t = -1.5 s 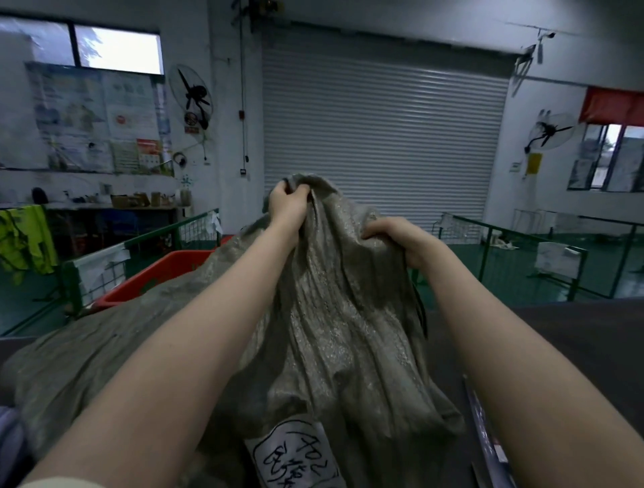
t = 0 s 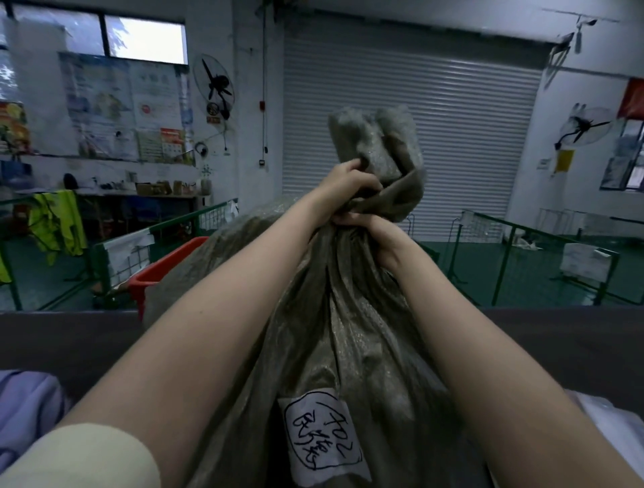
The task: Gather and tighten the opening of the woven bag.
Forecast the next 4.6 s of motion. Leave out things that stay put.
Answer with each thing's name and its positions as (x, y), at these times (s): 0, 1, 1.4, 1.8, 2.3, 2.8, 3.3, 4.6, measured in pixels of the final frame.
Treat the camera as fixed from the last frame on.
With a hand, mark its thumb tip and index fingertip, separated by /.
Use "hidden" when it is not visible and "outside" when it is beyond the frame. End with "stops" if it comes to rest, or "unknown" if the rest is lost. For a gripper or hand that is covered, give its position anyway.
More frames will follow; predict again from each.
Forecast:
gray-green woven bag: (337, 347) (322, 342) (314, 355) (306, 370) (304, 372) (302, 386) (290, 390) (223, 430)
left hand: (381, 189)/(382, 175) (332, 165)/(323, 156) (330, 149)/(331, 151) (328, 264)/(325, 253) (289, 248)/(277, 248) (305, 260)/(318, 267) (300, 242)/(303, 251) (389, 432)/(385, 400)
right hand: (332, 222)/(327, 216) (337, 225)/(328, 227) (314, 231)/(307, 233) (291, 217)/(287, 221) (320, 247)/(327, 244) (305, 260)/(308, 273) (312, 306)/(322, 315) (380, 373)/(393, 365)

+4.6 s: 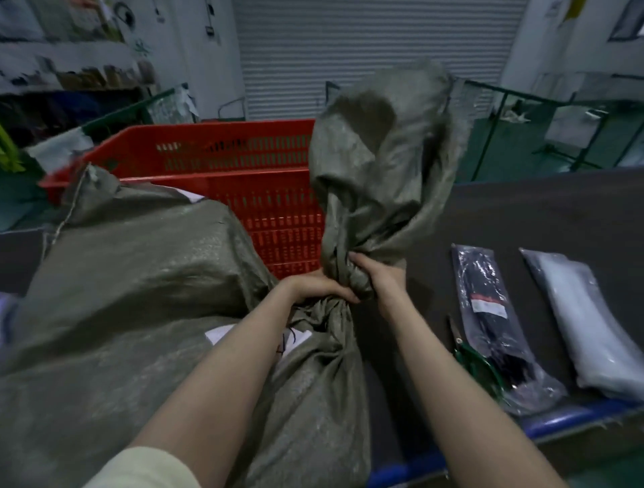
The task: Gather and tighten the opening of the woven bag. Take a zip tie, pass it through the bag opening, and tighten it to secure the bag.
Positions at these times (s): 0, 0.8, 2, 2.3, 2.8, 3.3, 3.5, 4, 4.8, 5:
gray-green woven bag: (191, 322) (259, 305) (279, 302) (266, 305) (295, 303) (316, 309) (317, 317) (319, 316) (324, 327) (324, 327)
clear packet of black zip ties: (495, 327) (495, 327) (495, 327) (495, 327) (495, 327) (495, 327) (504, 341) (508, 323) (524, 332) (528, 334)
left hand: (359, 305)/(357, 278) (420, 305)/(413, 256) (422, 322)/(411, 290) (411, 264)/(396, 264) (467, 312)/(443, 271) (500, 318)/(484, 281) (463, 331)/(455, 316) (455, 327)/(473, 317) (504, 384)/(506, 361) (512, 382)/(506, 372)
right hand: (349, 254)/(362, 244) (441, 297)/(442, 289) (464, 306)/(458, 302) (448, 289)/(434, 303) (471, 285)/(462, 289) (499, 296)/(489, 296) (504, 319)/(495, 313) (515, 357)/(501, 351) (531, 373)/(528, 375) (523, 370)/(527, 378)

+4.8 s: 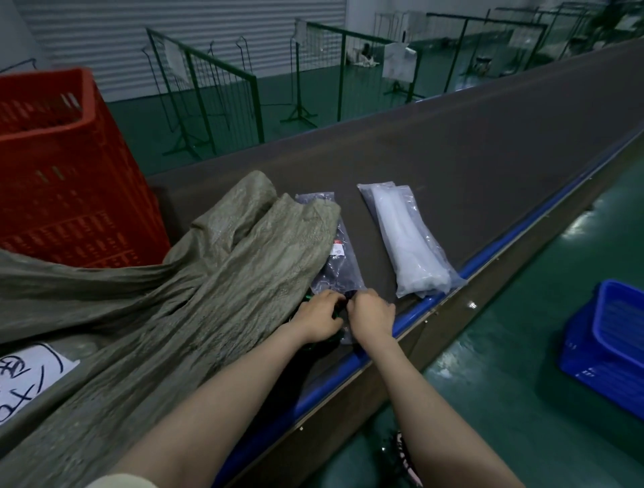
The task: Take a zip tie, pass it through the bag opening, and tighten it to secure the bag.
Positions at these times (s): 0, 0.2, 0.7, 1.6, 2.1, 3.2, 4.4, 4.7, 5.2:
gray-green woven bag: (136, 337) (136, 337) (136, 337) (136, 337) (136, 337) outside outside outside outside
black zip tie: hidden hidden (334, 254) (270, 238) (288, 271) (278, 402) (210, 347) (203, 339) (103, 274)
clear packet of black zip ties: (339, 267) (340, 268) (337, 299) (326, 274) stops
left hand: (339, 319)/(342, 296) (344, 314)/(344, 305) (330, 278)/(333, 283) (245, 206)/(253, 207) (266, 227)/(271, 239) (185, 277)/(179, 246) (192, 294)/(196, 298) (124, 264)/(96, 280) (67, 230)/(97, 232)
right hand: (358, 300)/(359, 302) (350, 300)/(359, 305) (319, 235)/(326, 256) (295, 246)/(275, 251) (280, 260)/(273, 247) (265, 374)/(264, 382) (177, 314)/(164, 314) (174, 316)/(170, 318) (203, 348)/(191, 351)

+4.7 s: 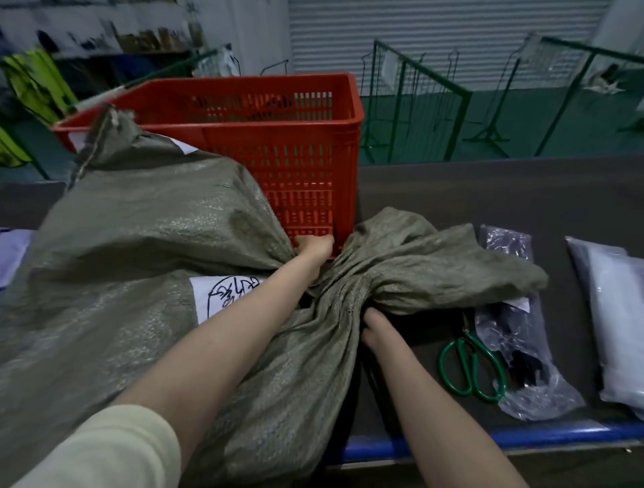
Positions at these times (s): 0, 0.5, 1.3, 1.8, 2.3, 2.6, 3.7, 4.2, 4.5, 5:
gray-green woven bag: (166, 292) (166, 292) (211, 281) stops
black zip tie: (364, 327) (322, 241) (372, 311) (372, 321) (372, 324) (373, 325) (366, 332) (365, 335) (365, 335) (360, 325)
left hand: (332, 238)/(305, 241) (313, 200)/(331, 207) (383, 296)/(362, 305) (377, 308)/(368, 321) (379, 307)/(356, 314) (382, 315)/(367, 324) (375, 323)/(364, 328) (374, 329)/(364, 338) (362, 337)/(376, 333) (360, 330)/(371, 325)
right hand: (352, 296)/(344, 295) (362, 334)/(356, 333) (368, 332)/(360, 323) (363, 327)/(352, 332) (360, 330)/(353, 337) (360, 331)/(349, 332) (350, 339)/(346, 351) (352, 335)/(348, 353) (354, 335)/(355, 329) (362, 322)/(356, 342)

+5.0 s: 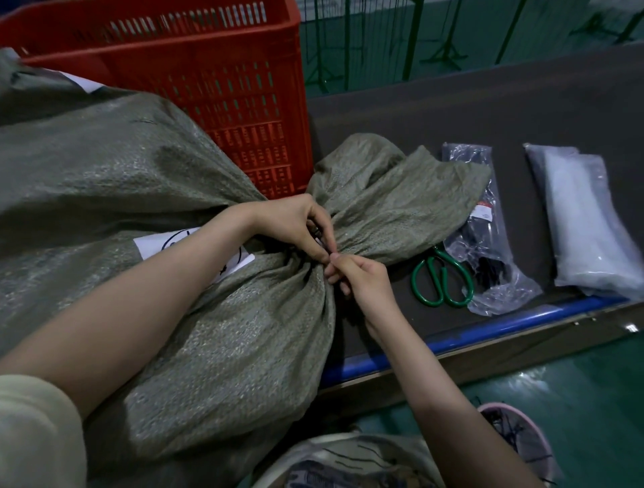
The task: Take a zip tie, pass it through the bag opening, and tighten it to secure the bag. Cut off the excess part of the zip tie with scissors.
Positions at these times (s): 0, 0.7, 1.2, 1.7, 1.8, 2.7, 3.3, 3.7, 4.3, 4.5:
black zip tie: (328, 256) (331, 264) (324, 260) (323, 265) (323, 268) (316, 266) (317, 273) (358, 305) stops
left hand: (330, 262)/(340, 254) (316, 261)/(325, 256) (324, 265)/(328, 255) (313, 264)/(315, 253) (316, 266)/(317, 254) (310, 267)/(311, 254) (308, 269)/(308, 256) (328, 239)/(336, 249) (405, 262)/(410, 255) (393, 257)/(402, 244)
right hand: (331, 254)/(326, 273) (340, 266)/(347, 287) (318, 257)/(319, 263) (325, 273)/(329, 292) (316, 264)/(315, 278) (318, 274)/(331, 297) (321, 277)/(332, 298) (348, 274)/(346, 300) (425, 277)/(455, 268) (425, 279)/(456, 273)

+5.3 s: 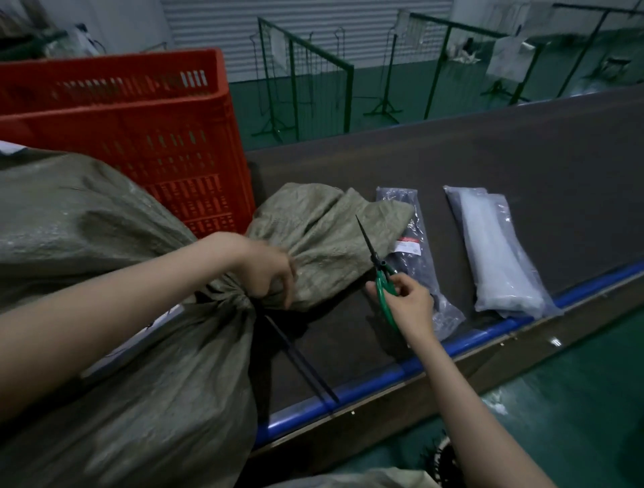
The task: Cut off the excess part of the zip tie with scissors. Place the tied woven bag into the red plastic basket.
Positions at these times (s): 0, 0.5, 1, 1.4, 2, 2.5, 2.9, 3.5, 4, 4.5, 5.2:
gray-green woven bag: (126, 257) (126, 257) (126, 257) (126, 257) (126, 257) (126, 257) (126, 257) (126, 257) (126, 257) (126, 257) (58, 339)
black zip tie: (277, 330) (229, 257) (239, 283) (236, 278) (237, 273) (233, 274) (233, 280) stops
green-handled scissors: (381, 274) (319, 271) (305, 273) (288, 270) (282, 274) (259, 285) (319, 278) (387, 304) (388, 290) (382, 312) (382, 312)
left hand: (263, 288)/(289, 307) (258, 272)/(248, 270) (252, 260)/(242, 264) (235, 250)/(231, 261) (236, 250)/(247, 262) (237, 251)/(238, 259) (273, 254)/(256, 257) (359, 343)/(345, 344) (355, 301)/(350, 307) (325, 255)/(335, 263) (189, 241)/(169, 245)
right hand: (366, 283)/(377, 291) (313, 281)/(334, 283) (296, 289)/(301, 266) (278, 289)/(291, 264) (276, 293)/(304, 262) (269, 291)/(309, 278) (331, 278)/(343, 293) (387, 317)/(403, 325) (387, 307)/(394, 311) (352, 287)/(355, 278) (204, 305)/(237, 280)

